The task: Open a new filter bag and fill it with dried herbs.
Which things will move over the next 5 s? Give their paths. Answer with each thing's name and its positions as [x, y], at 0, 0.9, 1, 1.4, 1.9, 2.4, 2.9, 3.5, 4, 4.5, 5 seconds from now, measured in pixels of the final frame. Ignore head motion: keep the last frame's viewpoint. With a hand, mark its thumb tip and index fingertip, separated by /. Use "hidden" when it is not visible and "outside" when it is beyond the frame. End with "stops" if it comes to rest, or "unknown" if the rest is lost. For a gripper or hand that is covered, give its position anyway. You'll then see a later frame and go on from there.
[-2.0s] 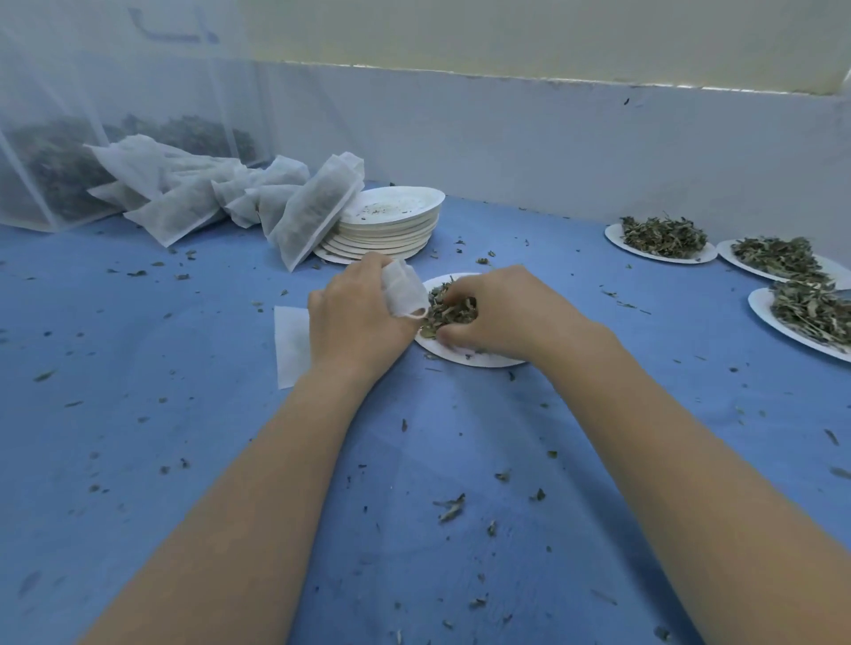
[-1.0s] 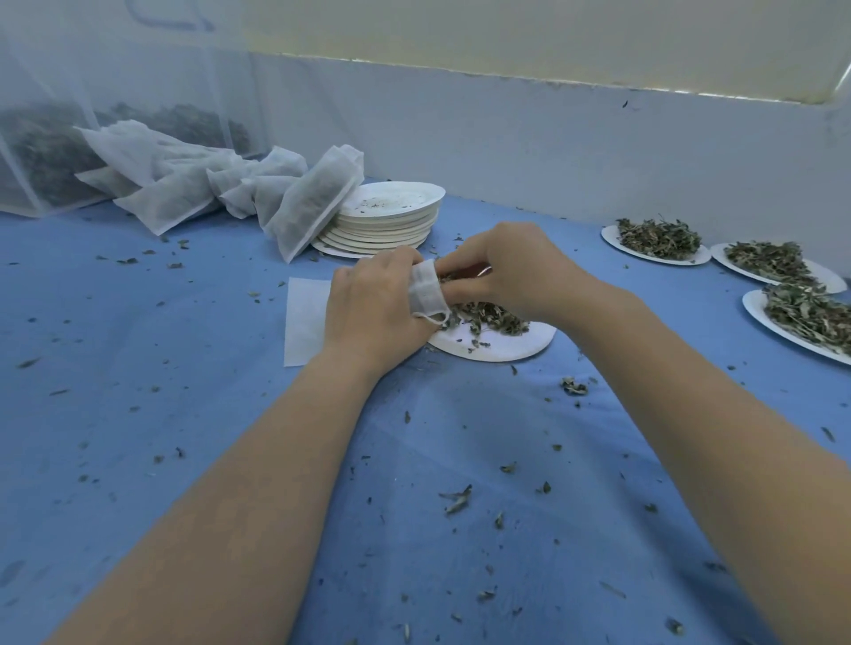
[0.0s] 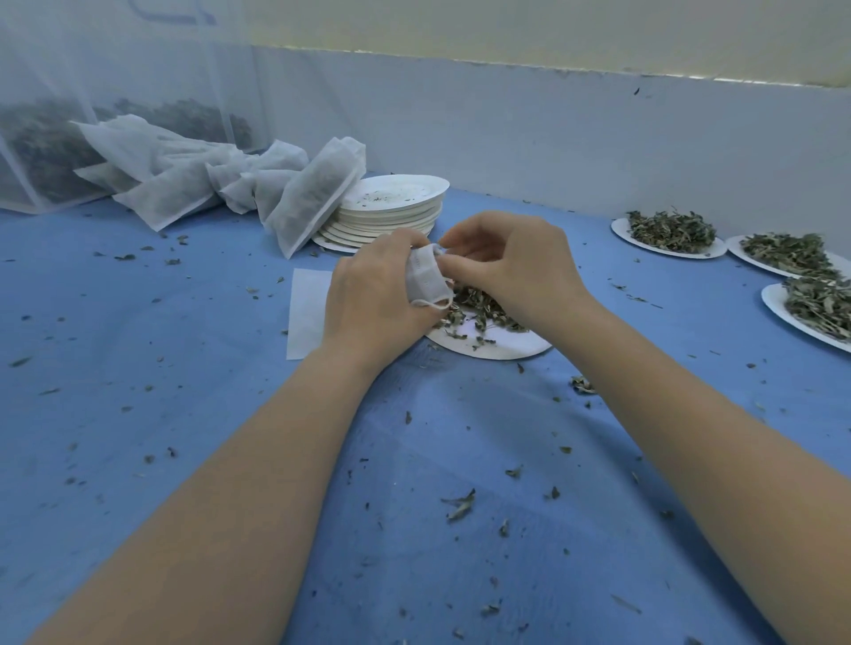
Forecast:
white drawstring filter bag: [420, 278] [429, 270] [432, 274] [399, 261] [412, 272] [414, 273] [428, 274] [429, 271] [421, 264] [424, 268] [435, 273]
left hand: [444, 288]/[426, 243] [423, 280]/[418, 246] [422, 274]/[422, 248] [355, 283]/[371, 222] [376, 295]/[396, 236] [377, 291]/[390, 233] [403, 293]/[407, 240] [433, 275]/[417, 240] [419, 270]/[405, 231] [402, 282]/[406, 238] [439, 281]/[432, 245]
right hand: [434, 259]/[439, 247] [439, 276]/[418, 274] [432, 284]/[417, 293] [472, 240]/[459, 230] [509, 297]/[505, 288] [517, 221]/[516, 222] [447, 274]/[429, 253] [439, 272]/[414, 277] [459, 295]/[453, 260] [460, 258]/[450, 254] [453, 265]/[450, 281]

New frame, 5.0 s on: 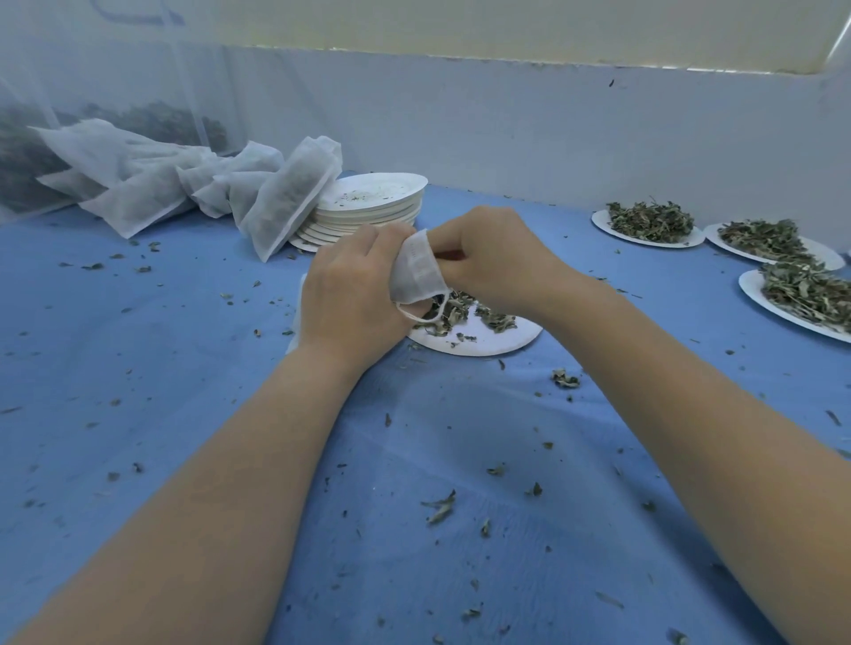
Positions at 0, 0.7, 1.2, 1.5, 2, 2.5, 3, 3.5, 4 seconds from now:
white drawstring filter bag: [412, 271] [399, 253] [396, 256] [399, 258] [404, 262] [395, 254] [391, 253] [376, 245] [391, 264]
left hand: [416, 280]/[408, 243] [405, 272]/[381, 228] [403, 272]/[385, 229] [405, 275]/[387, 231] [411, 279]/[390, 237] [435, 265]/[398, 218] [422, 254]/[385, 223] [408, 247]/[371, 222] [396, 278]/[368, 233]
right hand: [429, 263]/[428, 279] [451, 224]/[428, 219] [469, 304]/[445, 273] [456, 306]/[451, 293] [445, 245]/[434, 236] [425, 249]/[380, 239] [436, 240]/[388, 227] [426, 288]/[424, 276] [479, 230]/[464, 222]

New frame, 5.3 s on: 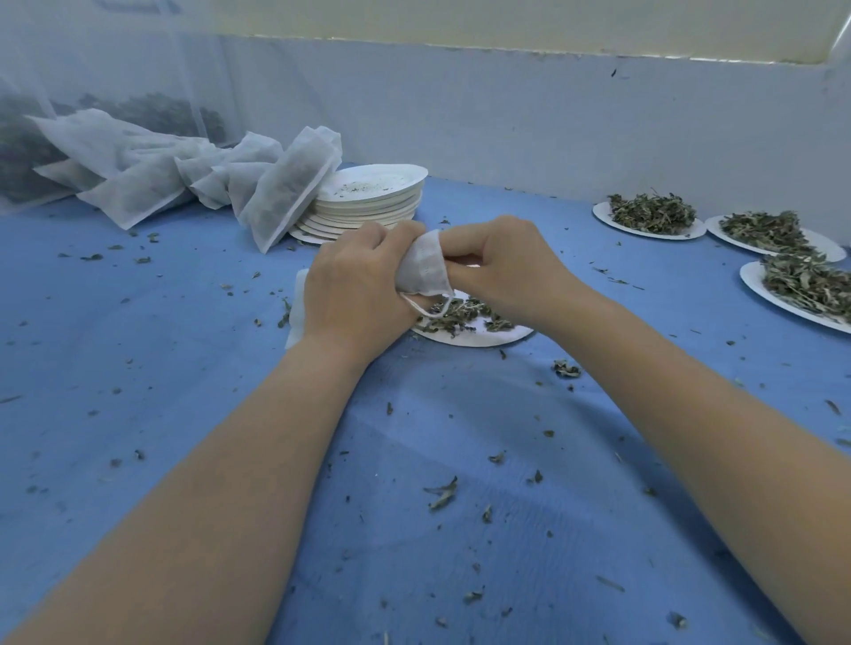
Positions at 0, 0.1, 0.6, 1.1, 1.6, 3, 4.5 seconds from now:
white drawstring filter bag: [418, 267] [419, 272] [418, 250] [386, 238] [380, 233] [409, 257] [427, 255]
left hand: [432, 274]/[414, 238] [427, 279]/[417, 247] [408, 283]/[402, 213] [372, 266]/[362, 211] [370, 267]/[353, 217] [363, 280]/[382, 235] [436, 266]/[423, 217]
right hand: [430, 263]/[411, 267] [428, 271]/[417, 289] [434, 243]/[414, 222] [451, 251]/[432, 249] [418, 316]/[404, 299] [434, 239]/[417, 233] [448, 243]/[450, 219]

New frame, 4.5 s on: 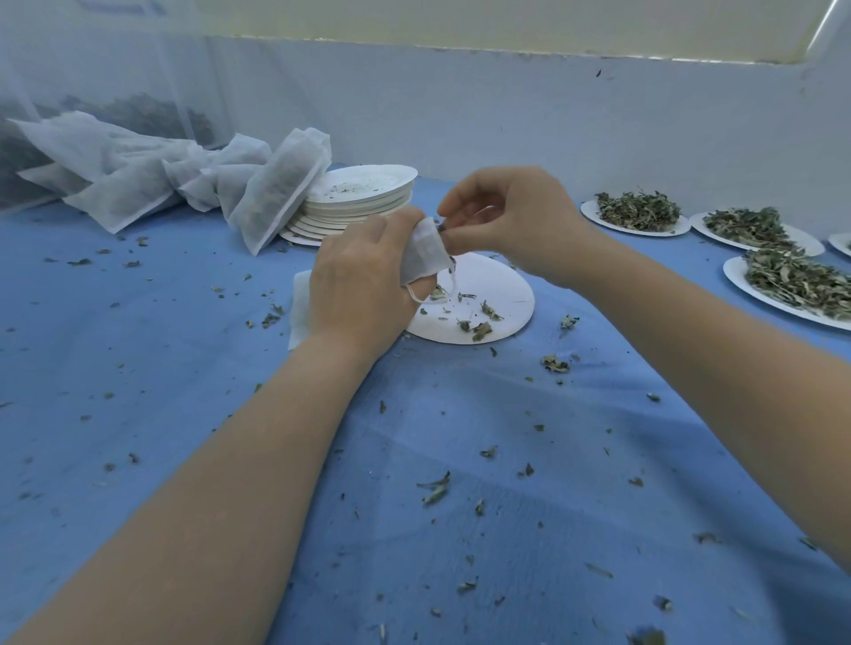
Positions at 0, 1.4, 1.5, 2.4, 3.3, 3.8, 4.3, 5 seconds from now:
white drawstring filter bag: [418, 255] [394, 241] [393, 240] [365, 229] [384, 243] [387, 244] [391, 247] [358, 220]
white paper plate: [463, 298] [463, 298] [463, 298] [463, 298] [463, 298] [463, 298] [463, 298] [447, 286]
left hand: [426, 266]/[412, 217] [362, 262]/[362, 213] [364, 259]/[362, 209] [344, 264]/[334, 220] [368, 272]/[359, 227] [368, 273]/[361, 224] [380, 277]/[378, 230] [369, 253]/[331, 240]
right hand: [438, 243]/[439, 219] [440, 255]/[414, 226] [446, 259]/[423, 233] [462, 279]/[413, 295] [446, 336]/[417, 320] [441, 312]/[432, 316] [424, 237]/[416, 241] [422, 340]/[489, 260]

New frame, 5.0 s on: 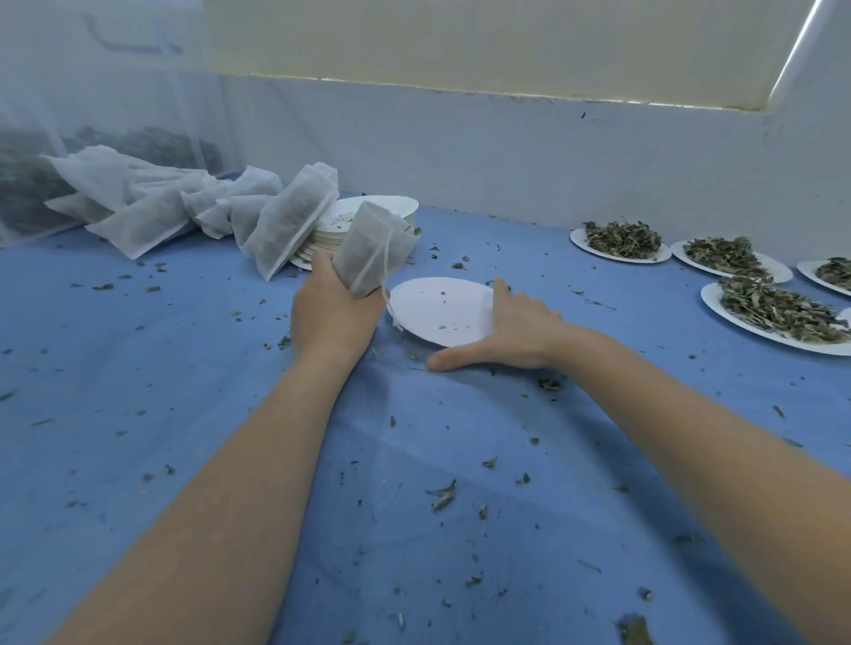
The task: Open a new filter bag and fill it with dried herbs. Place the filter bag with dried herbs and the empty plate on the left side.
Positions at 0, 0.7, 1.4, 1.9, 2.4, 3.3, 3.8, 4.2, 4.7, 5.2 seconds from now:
white drawstring filter bag: [368, 251] [295, 218] [257, 183] [231, 202] stops
white paper plate: [449, 311] [393, 221] [344, 209] [360, 211] stops
white paper plate with herbs: [781, 315] [781, 315] [781, 315] [781, 315] [781, 315] [781, 315] [751, 325] [721, 335] [672, 350] [495, 430]
left hand: [377, 280]/[342, 268] [332, 257]/[294, 249] [267, 219]/[230, 202] [288, 257]/[282, 263] [634, 426]/[652, 436] [811, 381]/[807, 381] unknown
right hand: [426, 361]/[487, 286] [360, 270]/[452, 179] [309, 232]/[383, 185] [295, 223]/[364, 183] [718, 407]/[665, 303] outside unknown

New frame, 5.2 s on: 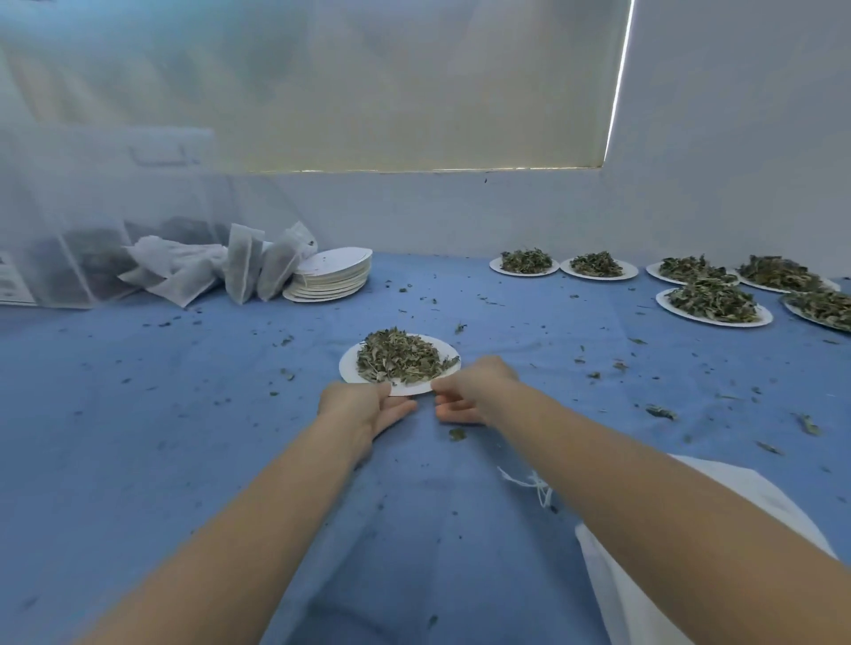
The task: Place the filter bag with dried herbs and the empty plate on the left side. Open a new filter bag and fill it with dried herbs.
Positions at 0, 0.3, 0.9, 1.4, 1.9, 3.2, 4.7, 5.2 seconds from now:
white drawstring filter bag: [738, 512] [738, 512] [738, 512] [692, 516] [652, 447] [486, 333] [346, 357] [357, 354]
left hand: [390, 397]/[387, 393] [438, 395]/[439, 384] [646, 463]/[651, 479] [721, 439]/[716, 437] [711, 347]/[712, 356] [519, 261]/[532, 260] [347, 356]/[341, 322] [353, 352]/[353, 319]
right hand: [431, 392]/[445, 396] [459, 381]/[466, 390] [685, 476]/[710, 506] [687, 458]/[723, 436] [727, 387]/[757, 366] [498, 289]/[515, 325] [411, 361]/[416, 343] [413, 310]/[408, 317]

